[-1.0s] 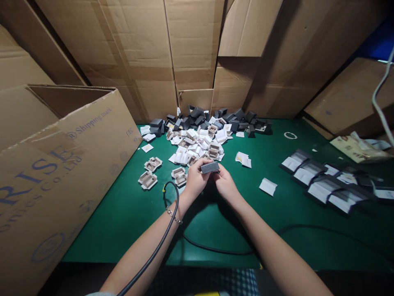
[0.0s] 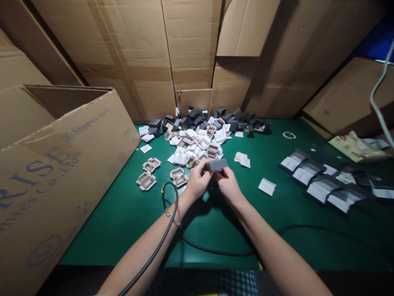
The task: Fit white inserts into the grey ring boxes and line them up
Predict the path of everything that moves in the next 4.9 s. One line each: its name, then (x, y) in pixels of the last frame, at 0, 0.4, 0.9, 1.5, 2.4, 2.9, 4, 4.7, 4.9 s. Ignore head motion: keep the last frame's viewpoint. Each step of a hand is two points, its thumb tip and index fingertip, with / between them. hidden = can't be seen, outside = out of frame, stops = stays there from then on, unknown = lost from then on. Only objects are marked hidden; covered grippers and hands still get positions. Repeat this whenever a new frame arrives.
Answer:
grey hinged ring box: (217, 168) (217, 166) (214, 167) (214, 167) (212, 168) (212, 169) (209, 166) (203, 169) (197, 168)
left hand: (212, 170)/(216, 162) (211, 170)/(210, 154) (210, 173)/(215, 161) (210, 174)/(215, 164) (210, 172)/(213, 161) (210, 175)/(216, 164) (210, 165)/(209, 162) (204, 165)/(205, 163) (199, 163)/(201, 160)
right hand: (211, 173)/(208, 164) (215, 170)/(210, 162) (216, 170)/(209, 165) (216, 168)/(209, 166) (213, 171)/(207, 166) (213, 172)/(207, 165) (211, 168)/(208, 165) (208, 169)/(203, 167) (216, 164)/(212, 160)

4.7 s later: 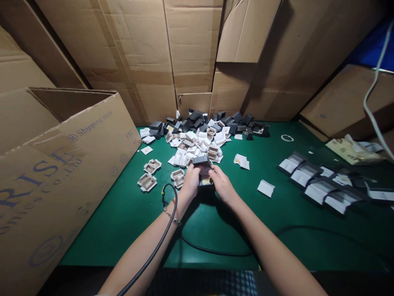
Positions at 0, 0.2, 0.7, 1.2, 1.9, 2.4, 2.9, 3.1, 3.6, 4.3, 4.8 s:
grey hinged ring box: (203, 170) (198, 169) (200, 167) (201, 163) (208, 169) (214, 175) (213, 171) (213, 172) (214, 172) (218, 176) (219, 177)
flat white lid liner: (244, 164) (244, 164) (244, 164) (242, 160) (220, 160) (216, 168) (213, 163) (213, 164) (215, 166) (217, 168) (219, 169)
left hand: (205, 167)/(205, 165) (199, 164)/(201, 161) (198, 162)/(199, 160) (196, 157)/(203, 155) (203, 160)/(207, 160) (209, 163)/(211, 163) (207, 161)/(208, 159) (208, 161)/(210, 160) (209, 161)/(211, 161) (213, 165)/(216, 161) (214, 165)/(214, 157)
right hand: (209, 171)/(204, 168) (217, 165)/(213, 161) (246, 166)/(245, 158) (240, 164)/(240, 160) (222, 163)/(226, 160) (217, 167)/(218, 156) (217, 165)/(220, 161) (215, 167)/(217, 168) (216, 165)/(218, 170) (218, 165)/(217, 163) (217, 166)/(217, 166)

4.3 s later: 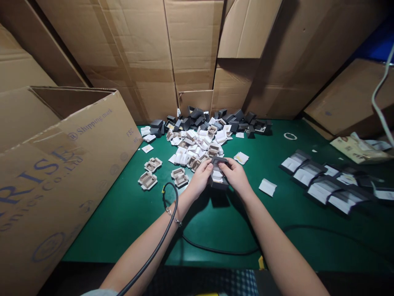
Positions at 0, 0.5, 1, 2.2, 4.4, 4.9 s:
grey hinged ring box: (219, 174) (220, 175) (223, 175) (195, 157) hidden (206, 167)
flat white lid liner: (218, 167) (219, 168) (223, 167) (193, 151) hidden hidden
left hand: (214, 163)/(217, 160) (214, 164)/(215, 156) (217, 168)/(218, 161) (195, 158)/(195, 152) unknown
right hand: (218, 163)/(218, 162) (218, 164)/(217, 164) (222, 163)/(221, 164) (241, 164)/(246, 155) unknown

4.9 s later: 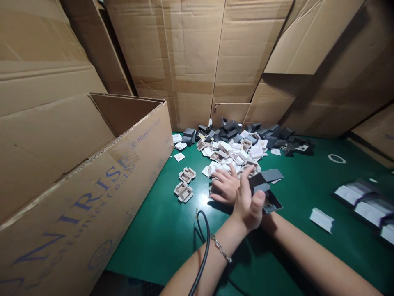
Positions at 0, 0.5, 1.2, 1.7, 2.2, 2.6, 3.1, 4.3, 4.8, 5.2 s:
grey hinged ring box: (266, 189) (245, 175) (242, 174) (238, 171) (236, 171) (235, 170) (239, 173) (241, 174) (249, 177) (253, 178)
white ring cushion insert: hidden hidden (265, 181) (260, 181) (257, 181) (258, 183) (261, 186) (266, 187) (273, 185) (266, 190)
left hand: (262, 186)/(252, 166) (236, 176)/(227, 158) (230, 166)/(247, 165) (225, 164)/(245, 166) (226, 165)/(242, 166) (226, 166)/(243, 168) (227, 168)/(248, 173) (230, 168)/(247, 168) (237, 169)/(237, 160) unknown

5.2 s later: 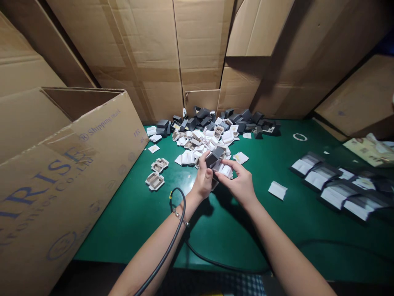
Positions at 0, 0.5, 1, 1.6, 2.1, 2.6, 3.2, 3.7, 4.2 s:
white ring cushion insert: (224, 170) (225, 171) (225, 170) (223, 172) (221, 171) (212, 170) (210, 172) (211, 172) (207, 168)
right hand: (217, 172)/(220, 163) (217, 173)/(219, 164) (218, 172)/(220, 163) (215, 173)/(217, 163) (212, 172)/(214, 159) (220, 170)/(215, 166) (213, 173)/(211, 173) (214, 176)/(212, 175) (216, 173)/(210, 171)

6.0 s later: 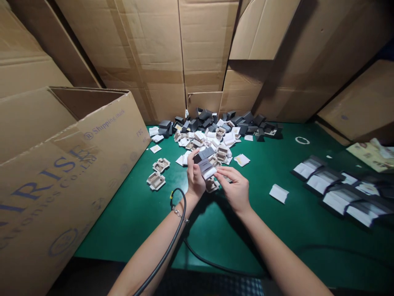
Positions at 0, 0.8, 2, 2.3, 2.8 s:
grey hinged ring box: (206, 163) (210, 165) (213, 164) (215, 164) (269, 157)
flat white lid liner: (205, 164) hidden hidden (215, 156) (270, 153)
right hand: (216, 174)/(213, 172) (217, 169)/(215, 170) (220, 177)/(210, 168) (223, 177)/(212, 169) (272, 169)/(264, 157)

